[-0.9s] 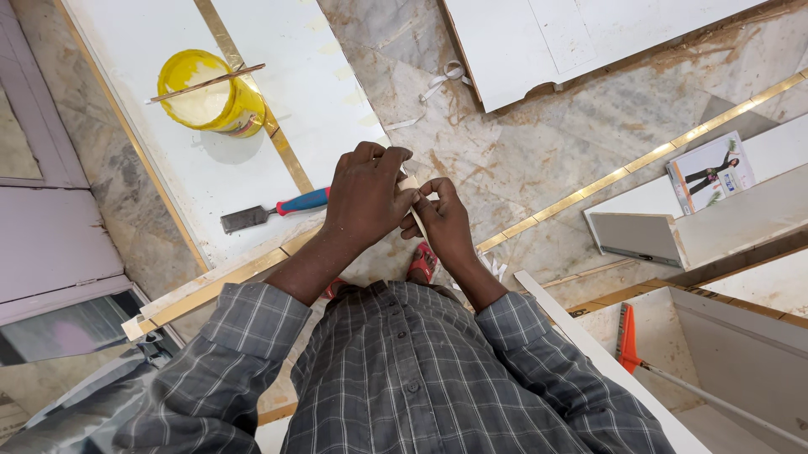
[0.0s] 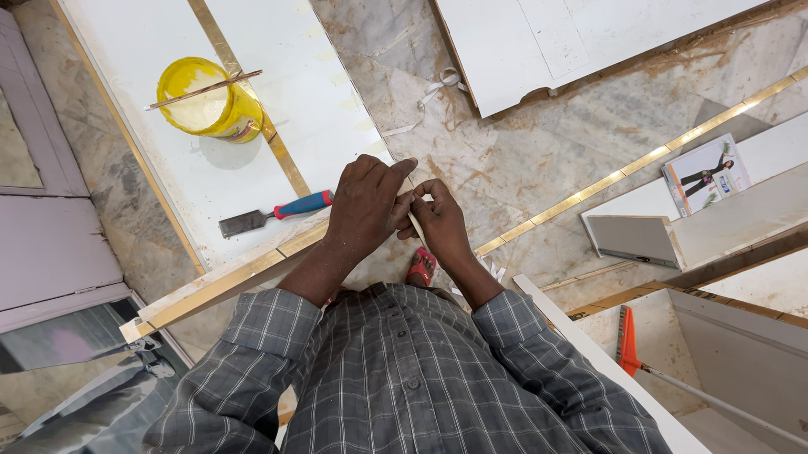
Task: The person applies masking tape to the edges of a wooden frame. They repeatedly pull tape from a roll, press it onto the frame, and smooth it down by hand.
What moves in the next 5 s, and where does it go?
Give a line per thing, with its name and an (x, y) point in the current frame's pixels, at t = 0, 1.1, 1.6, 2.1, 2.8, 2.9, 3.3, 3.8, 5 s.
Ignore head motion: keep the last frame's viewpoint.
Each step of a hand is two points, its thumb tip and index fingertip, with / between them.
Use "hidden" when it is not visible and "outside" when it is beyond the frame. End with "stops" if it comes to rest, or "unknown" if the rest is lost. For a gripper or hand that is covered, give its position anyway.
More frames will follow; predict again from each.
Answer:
roll of cream masking tape: (417, 223) (418, 225) (421, 227) (420, 226) (419, 232) (410, 237) (439, 223) (433, 191) (312, 279)
left hand: (407, 199)/(410, 160) (408, 198)/(405, 172) (413, 198)/(406, 168) (410, 196)/(395, 180) (413, 198)/(390, 180) (411, 198)/(389, 179) (407, 198)/(392, 177) (350, 213)/(338, 196) (267, 270)/(279, 234)
right hand: (414, 195)/(412, 196) (412, 195)/(412, 200) (417, 196)/(411, 199) (415, 194)/(411, 200) (413, 197)/(409, 200) (416, 199)/(409, 202) (426, 216)/(446, 208) (411, 197)/(437, 174) (306, 258)/(347, 244)

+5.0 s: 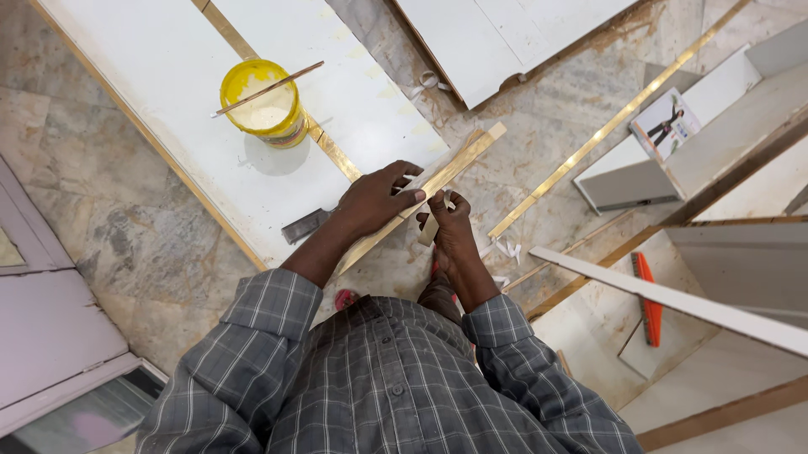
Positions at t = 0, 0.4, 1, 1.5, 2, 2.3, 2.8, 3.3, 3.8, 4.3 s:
roll of cream masking tape: (431, 226) (405, 253) (388, 269) (380, 270) (382, 286) (417, 280) (398, 323) (399, 340) (446, 334) (462, 321)
left hand: (423, 195)/(417, 171) (393, 222)/(394, 195) (378, 247)/(368, 216) (338, 292)/(339, 248) (290, 250)/(300, 242) (274, 272)/(269, 266) (220, 309)/(230, 297) (224, 332)/(228, 327) (320, 342)/(320, 315) (367, 313)/(358, 290)
right hand: (439, 192)/(447, 195) (407, 223)/(425, 219) (403, 241)/(407, 235) (365, 273)/(389, 252) (359, 290)/(389, 265) (398, 292)/(421, 268) (387, 337)/(402, 308) (393, 354)/(405, 324) (442, 345)/(458, 320) (460, 328)/(475, 307)

